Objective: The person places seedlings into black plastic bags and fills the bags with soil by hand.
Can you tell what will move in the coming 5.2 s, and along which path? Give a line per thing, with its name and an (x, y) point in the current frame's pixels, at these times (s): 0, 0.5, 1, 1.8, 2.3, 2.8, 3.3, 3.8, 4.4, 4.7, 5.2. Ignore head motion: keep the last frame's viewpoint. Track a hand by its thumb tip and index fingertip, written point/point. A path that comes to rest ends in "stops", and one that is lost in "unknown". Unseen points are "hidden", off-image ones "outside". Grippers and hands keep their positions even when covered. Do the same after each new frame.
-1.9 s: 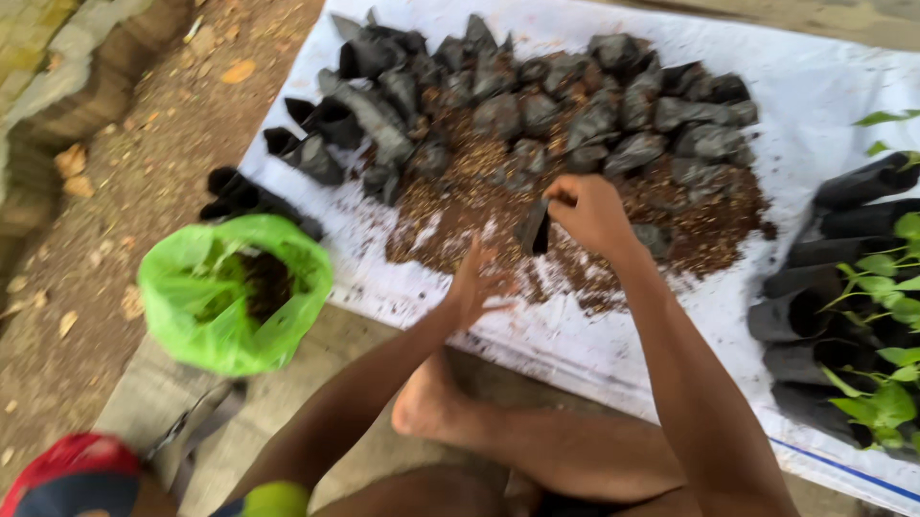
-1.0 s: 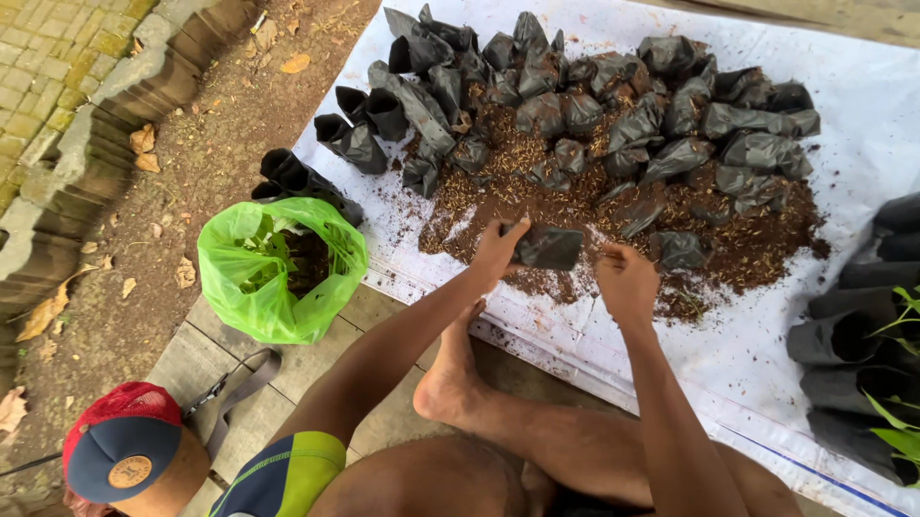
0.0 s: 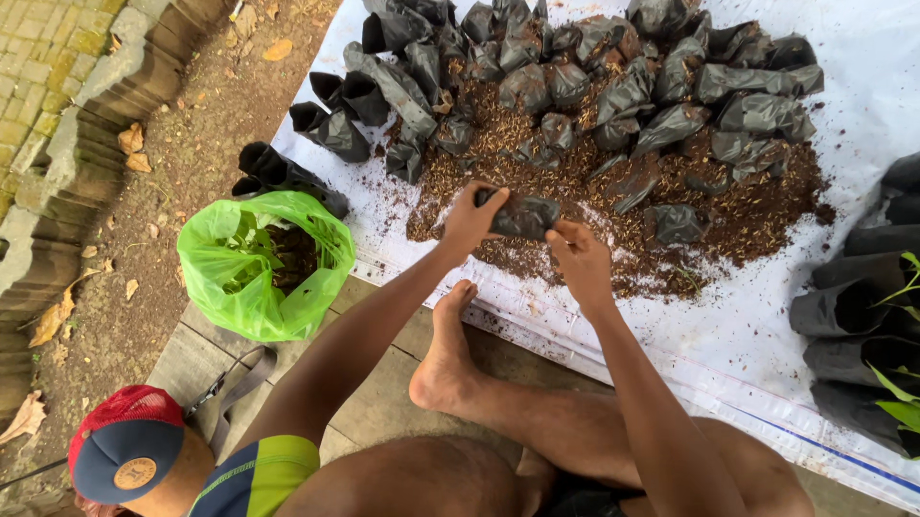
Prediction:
black plastic planting bag: (523, 215) (532, 227) (508, 230) (529, 228) (531, 221) (532, 221) (523, 220) (513, 207) (508, 182) (506, 172) (519, 171)
left hand: (511, 189)/(500, 192) (512, 198)/(508, 204) (501, 212)/(499, 218) (502, 204)/(505, 213) (475, 184)/(480, 186) (300, 182)/(325, 158) (272, 168)/(304, 140) (500, 176)/(519, 186) (494, 152)/(506, 158) (485, 141)/(499, 150) (493, 150)/(503, 166)
right hand: (551, 236)/(554, 231) (562, 237)/(565, 238) (533, 262)/(529, 212) (535, 236)/(538, 238) (546, 222)/(546, 235) (533, 214)/(540, 238) (514, 228)/(528, 252) (492, 238)/(506, 236) (505, 213)/(527, 175) (506, 217)/(509, 198) (574, 191)/(560, 202)

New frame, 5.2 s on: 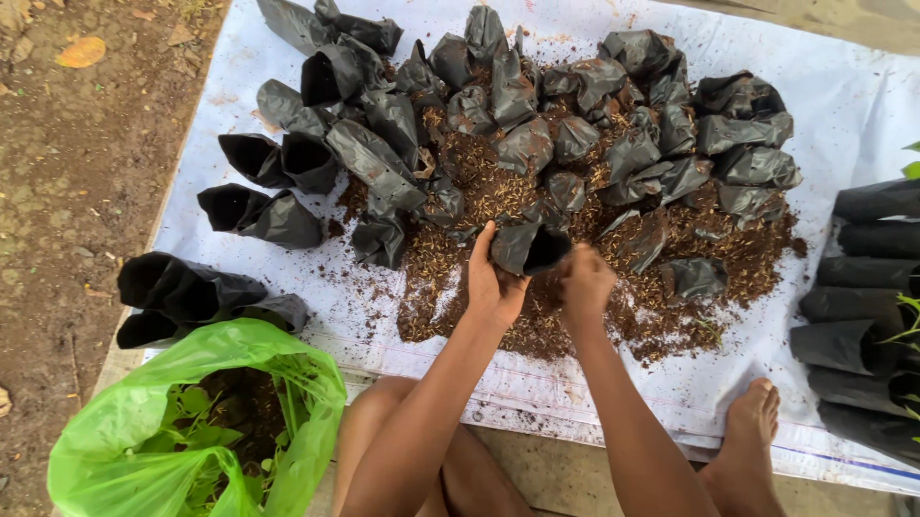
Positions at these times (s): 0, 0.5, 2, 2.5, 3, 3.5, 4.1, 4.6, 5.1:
black plastic planting bag: (529, 247) (543, 262) (530, 256) (539, 260) (535, 258) (512, 276) (533, 275) stops
left hand: (495, 225)/(505, 239) (518, 231)/(527, 253) (497, 236)/(503, 253) (506, 239)/(514, 256) (509, 236)/(531, 250) (452, 224)/(450, 213) (487, 239)/(482, 222) (546, 260)/(534, 228) (577, 268)/(564, 229)
right hand: (580, 255)/(567, 269) (666, 213)/(644, 219) (643, 223)/(615, 252) (623, 207)/(599, 220) (554, 282)/(555, 280) (523, 297)/(522, 277) (598, 309)/(601, 280) (301, 406)/(282, 385) (304, 388)/(301, 409)

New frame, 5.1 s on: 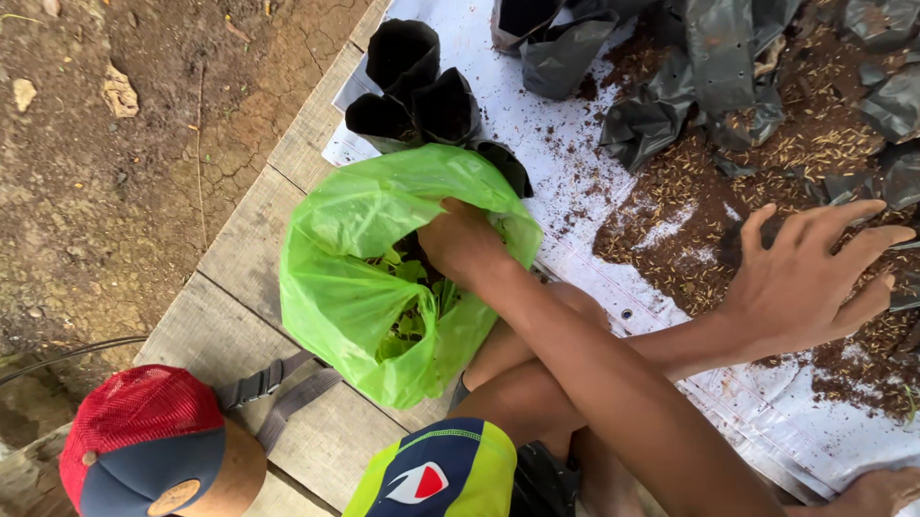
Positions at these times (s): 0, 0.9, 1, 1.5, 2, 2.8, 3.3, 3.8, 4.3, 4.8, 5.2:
black plastic planting bag: (753, 244) (753, 244) (753, 244) (753, 244) (742, 241) (723, 236) (725, 250) (731, 249) (717, 257) (715, 251) (714, 241)
green leafy seedling: hidden hidden hidden (461, 249) (822, 176) outside outside (865, 274) (840, 274) (826, 266) (820, 284)
left hand: (889, 282)/(902, 227) (890, 281)/(903, 237) (893, 282)/(908, 241) (895, 307)/(912, 267) (793, 251)/(880, 232) (764, 254)/(777, 220) (792, 249)/(820, 227) (826, 285)/(855, 270) (819, 280)/(826, 271) (795, 265)/(805, 261) (801, 281)/(811, 276)
right hand: (453, 240)/(450, 260) (466, 236)/(472, 258) (466, 239)/(472, 256) (540, 273)/(542, 275) (735, 301)/(753, 251) (817, 293)/(833, 267) (820, 300)/(845, 280) (794, 273)/(810, 271) (788, 270)/(846, 240) (780, 262)/(843, 225) (785, 282)/(845, 273)

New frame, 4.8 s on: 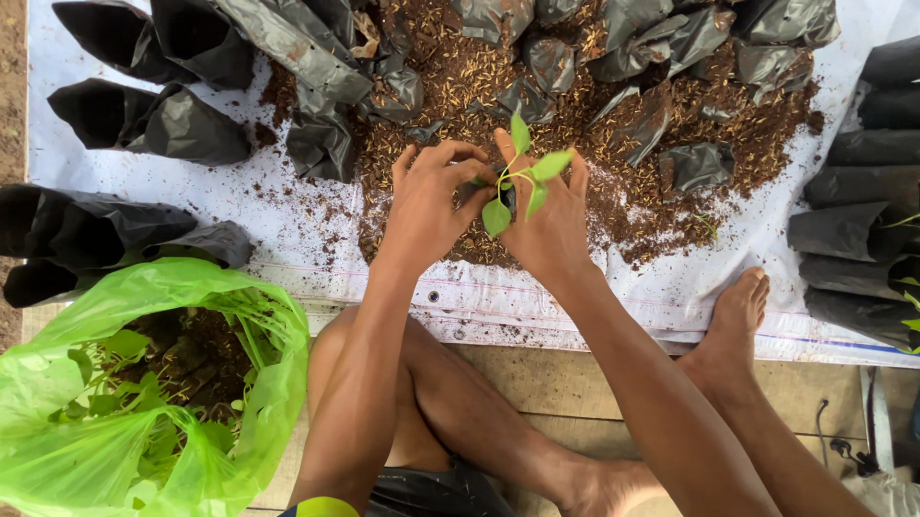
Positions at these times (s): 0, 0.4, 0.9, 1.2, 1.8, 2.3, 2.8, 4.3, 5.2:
green leafy seedling: (515, 178) (520, 194) (514, 199) (510, 191) (511, 197) (510, 194) (501, 191) (523, 212) (538, 196)
left hand: (491, 192)/(495, 185) (504, 201)/(506, 194) (494, 202)/(498, 195) (499, 195)/(498, 188) (499, 200)/(501, 194) (494, 198)/(497, 192) (491, 200)/(495, 191) (503, 211)/(509, 194) (502, 211)/(501, 192)
right hand: (489, 193)/(503, 140) (510, 205)/(537, 174) (523, 198)/(530, 177) (527, 192)/(524, 176) (484, 244)/(536, 182) (500, 181)/(528, 123) (504, 160)/(515, 156) (582, 97)/(550, 122) (636, 132)/(594, 129)

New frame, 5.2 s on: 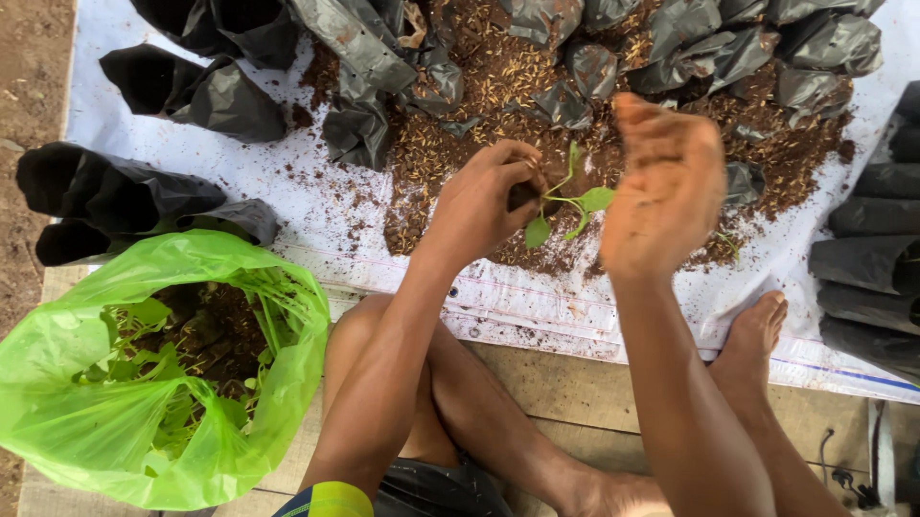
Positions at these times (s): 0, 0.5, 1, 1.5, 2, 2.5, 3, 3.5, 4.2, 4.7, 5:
black plastic planting bag: (529, 195) (525, 199) (519, 197) (520, 198) (526, 206) (530, 208) (523, 207) (516, 196) (516, 196) (507, 198) (512, 190)
green leafy seedling: (566, 201) (547, 205) (540, 198) (545, 197) (541, 183) (546, 182) (551, 199) (549, 203) (549, 203) (548, 207) (524, 127)
left hand: (535, 212)/(536, 192) (532, 210)/(533, 195) (528, 205)/(532, 192) (540, 208)/(537, 190) (532, 187)/(534, 177) (533, 185)/(536, 176) (532, 203)/(540, 187) (485, 166)/(510, 117) (455, 126)/(466, 109) (464, 136)/(463, 115) (479, 148)/(484, 139)
right hand: (691, 141)/(648, 136) (528, 207)/(573, 153) (540, 135)/(616, 84) (562, 141)/(579, 141) (662, 162)/(635, 169) (652, 181)/(614, 164) (569, 232)/(576, 196) (552, 242)/(566, 228) (542, 96)/(524, 82) (530, 243)/(536, 221) (531, 211)/(533, 201)

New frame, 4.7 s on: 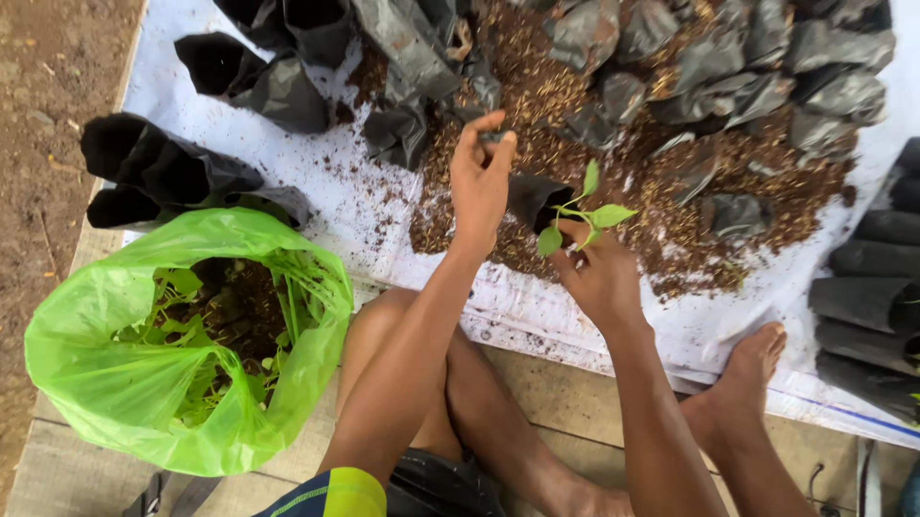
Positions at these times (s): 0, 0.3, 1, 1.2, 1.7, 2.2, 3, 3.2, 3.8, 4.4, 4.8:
black plastic planting bag: (539, 203) (544, 196) (560, 210) (558, 202) (550, 196) (564, 200) (572, 203) (578, 202) (539, 177) (556, 188) (567, 186)
green leafy seedling: (578, 214) (563, 137) (569, 198) (559, 121) (572, 186) (611, 224) (592, 243) (601, 263) (568, 204) (593, 230) (609, 239)
left hand: (506, 140)/(505, 121) (515, 155)/(519, 147) (546, 155)/(569, 161) (522, 152)/(532, 150) (526, 147)/(556, 143) (534, 146)/(556, 147) (555, 155)/(575, 162) (559, 152)/(575, 158) (519, 125)/(535, 128) (531, 136)/(546, 135) (539, 133)/(559, 127)
right hand: (554, 249)/(562, 228) (558, 217)/(561, 209) (574, 240)/(576, 237) (577, 217)/(574, 215) (577, 242)/(589, 224) (550, 239)/(581, 192) (551, 265)/(596, 158) (542, 253)/(594, 167) (521, 257)/(550, 226) (538, 199)/(556, 179) (554, 179)/(575, 152)

